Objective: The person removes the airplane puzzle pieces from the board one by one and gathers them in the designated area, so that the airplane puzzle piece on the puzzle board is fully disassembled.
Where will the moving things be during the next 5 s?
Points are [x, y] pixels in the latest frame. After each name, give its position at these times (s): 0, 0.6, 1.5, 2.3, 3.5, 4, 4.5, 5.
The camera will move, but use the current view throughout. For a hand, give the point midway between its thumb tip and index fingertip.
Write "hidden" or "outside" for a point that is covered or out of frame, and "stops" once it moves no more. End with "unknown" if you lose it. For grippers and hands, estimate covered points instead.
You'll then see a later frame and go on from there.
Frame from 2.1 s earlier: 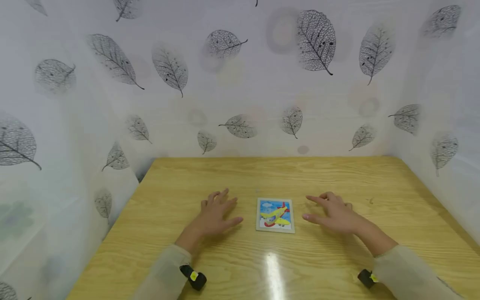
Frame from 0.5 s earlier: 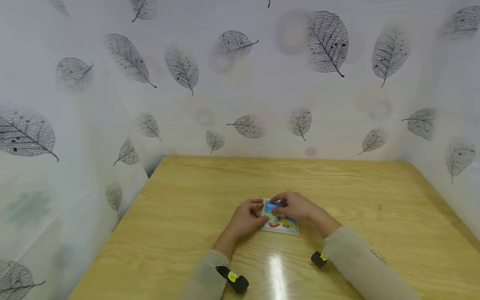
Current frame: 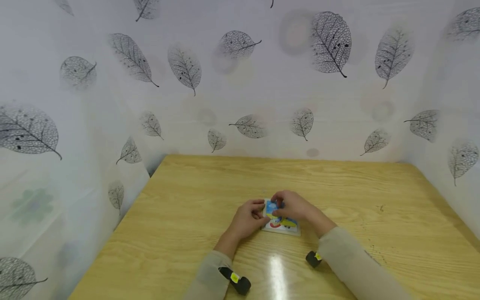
blue puzzle piece with white cloud: [271, 206] [273, 205] [305, 205] [306, 204] hidden hidden hidden hidden
right hand: [271, 208] [275, 202] [304, 201] [307, 202] [276, 204] [274, 206] [283, 198] [285, 198]

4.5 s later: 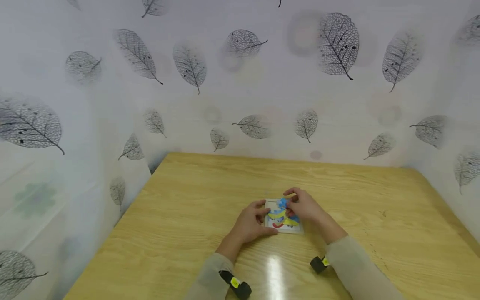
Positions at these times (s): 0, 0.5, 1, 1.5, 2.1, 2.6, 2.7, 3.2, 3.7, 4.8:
blue sky puzzle piece: [283, 203] [286, 203] [297, 203] [309, 204] [324, 206] stops
right hand: [285, 200] [287, 200] [299, 201] [312, 204] [326, 205] [327, 207] [327, 207] [317, 202] [297, 206] [289, 210]

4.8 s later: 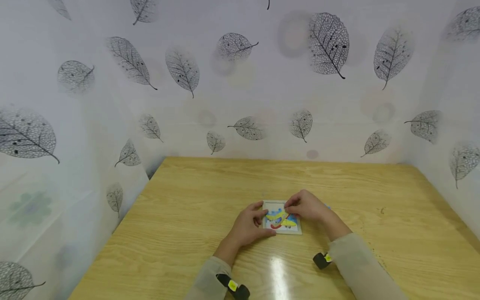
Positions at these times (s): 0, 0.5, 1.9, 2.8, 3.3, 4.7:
puzzle piece with red airplane tail: [289, 208] [290, 205] [312, 201] [335, 202] [340, 207] [341, 210]
right hand: [285, 210] [285, 205] [313, 195] [337, 197] [340, 206] [324, 197]

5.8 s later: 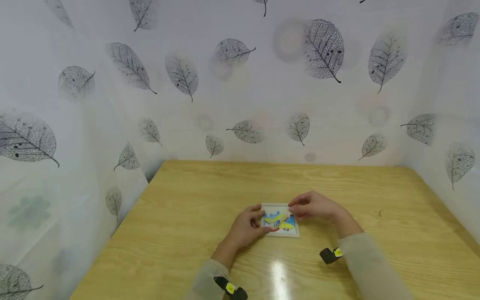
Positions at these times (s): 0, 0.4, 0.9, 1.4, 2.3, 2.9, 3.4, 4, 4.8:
blue puzzle piece with yellow wingtip: [269, 219] [269, 219] [268, 219] [269, 217] [274, 217] [284, 219] [283, 220] [294, 218] [304, 221]
right hand: [291, 209] [280, 214] [272, 216] [273, 215] [278, 215] [291, 215] [285, 222] [298, 217] [308, 219]

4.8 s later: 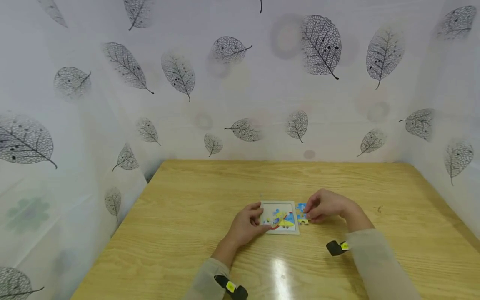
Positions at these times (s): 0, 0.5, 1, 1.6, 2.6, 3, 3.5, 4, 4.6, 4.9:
puzzle piece with yellow fuselage: [279, 215] [279, 215] [279, 215] [277, 214] [304, 213] [317, 216] [322, 217] hidden hidden hidden
right hand: [307, 216] [302, 211] [281, 212] [278, 212] [307, 209] [319, 214] [324, 218] [304, 213] [288, 215] [289, 215]

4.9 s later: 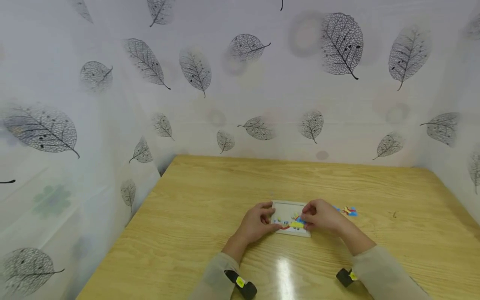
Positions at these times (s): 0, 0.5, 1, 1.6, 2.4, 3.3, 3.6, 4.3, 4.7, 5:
blue puzzle piece with yellow and red marks: [299, 218] [300, 218] [318, 216] [345, 218] [358, 223] hidden hidden [357, 225] stops
right hand: [301, 215] [303, 214] [320, 213] [348, 215] [357, 224] [321, 214] [305, 215] [281, 219] [278, 223] [280, 219]

